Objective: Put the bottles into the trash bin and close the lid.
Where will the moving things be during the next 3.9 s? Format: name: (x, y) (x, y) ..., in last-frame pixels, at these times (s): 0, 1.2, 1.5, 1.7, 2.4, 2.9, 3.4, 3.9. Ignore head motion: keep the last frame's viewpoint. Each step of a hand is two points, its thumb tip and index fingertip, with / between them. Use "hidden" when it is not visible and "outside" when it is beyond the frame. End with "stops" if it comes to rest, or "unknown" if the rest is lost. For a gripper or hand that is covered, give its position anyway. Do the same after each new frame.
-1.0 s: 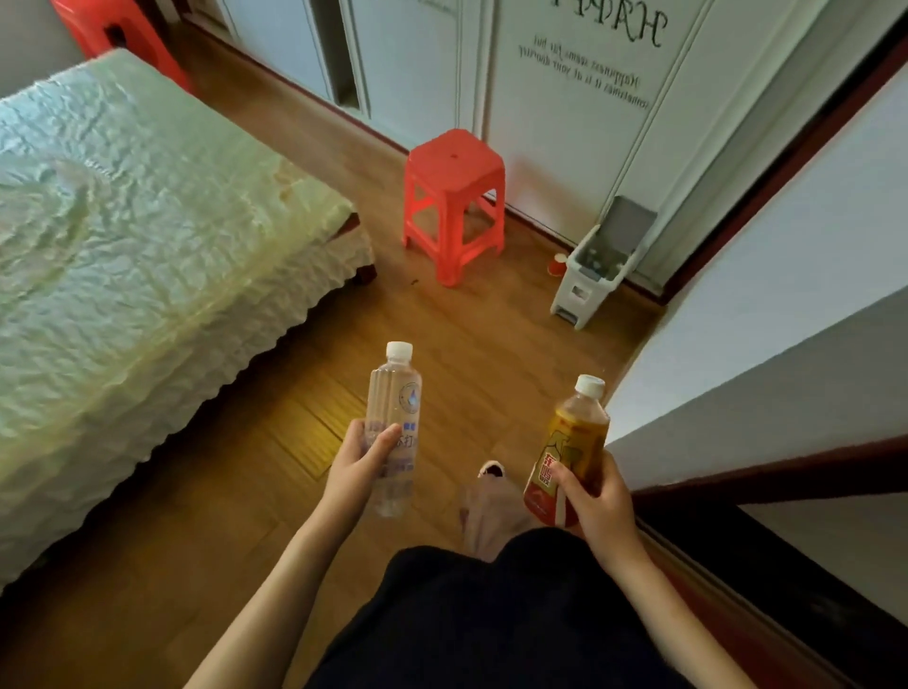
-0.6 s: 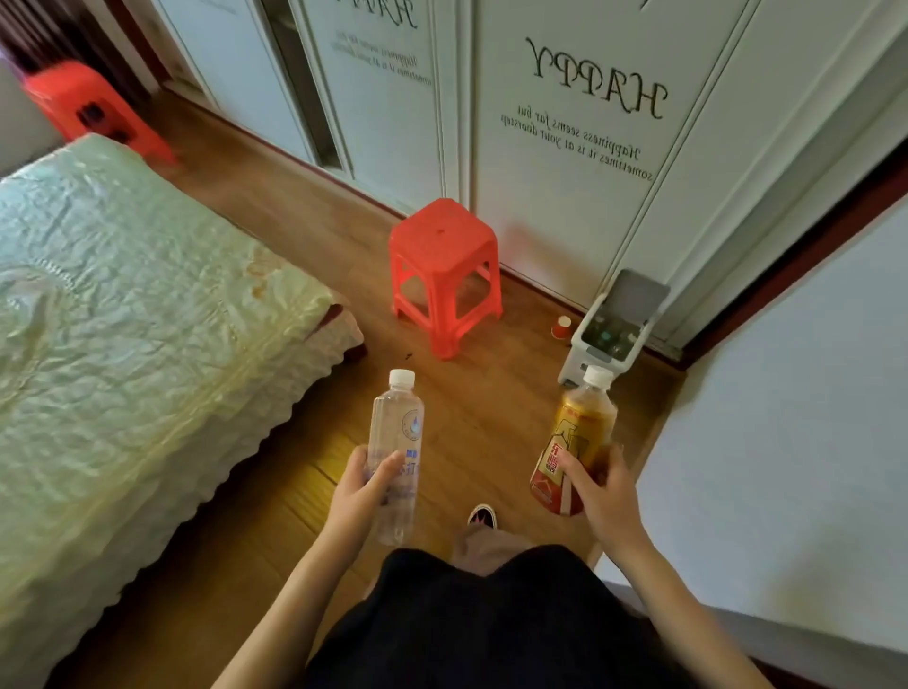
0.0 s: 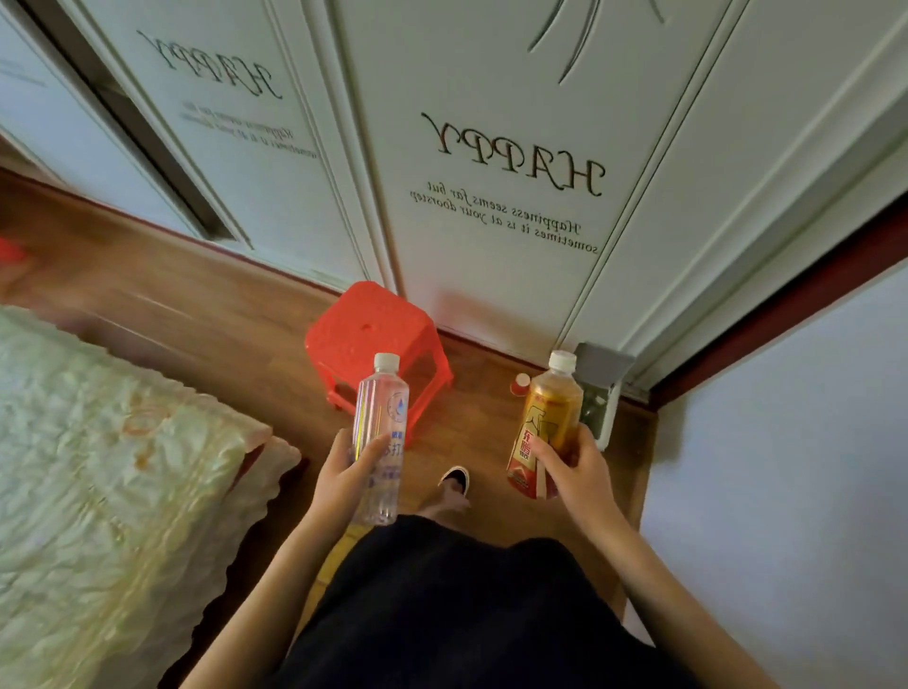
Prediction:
clear plastic water bottle: (380, 439) (581, 396) (590, 402) (589, 400) (585, 412) (590, 410) (563, 400) (563, 400)
yellow and red labelled drink bottle: (546, 426) (635, 409) (630, 419) (630, 418) (628, 412) (627, 410) (621, 406) (586, 404)
left hand: (386, 434)/(378, 429) (588, 394)/(579, 394) (593, 403)/(585, 402) (591, 406)/(582, 396) (584, 426)/(575, 411) (592, 427)/(580, 413) (584, 401)/(580, 389) (554, 390)/(551, 396)
right hand: (530, 441)/(547, 421) (623, 411)/(635, 409) (623, 424)/(629, 423) (623, 424)/(629, 422) (622, 420)/(627, 417) (621, 419)/(625, 415) (615, 413)/(621, 411) (584, 406)/(584, 411)

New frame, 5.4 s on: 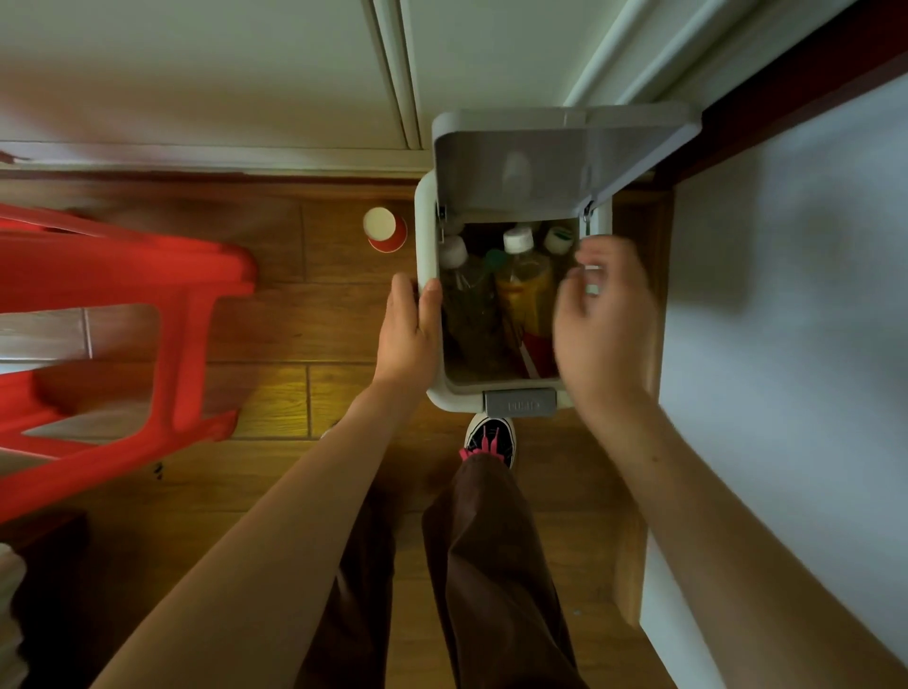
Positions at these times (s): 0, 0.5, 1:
right hand: (575, 269)/(583, 242) (609, 136)/(570, 178) (541, 335)/(547, 276)

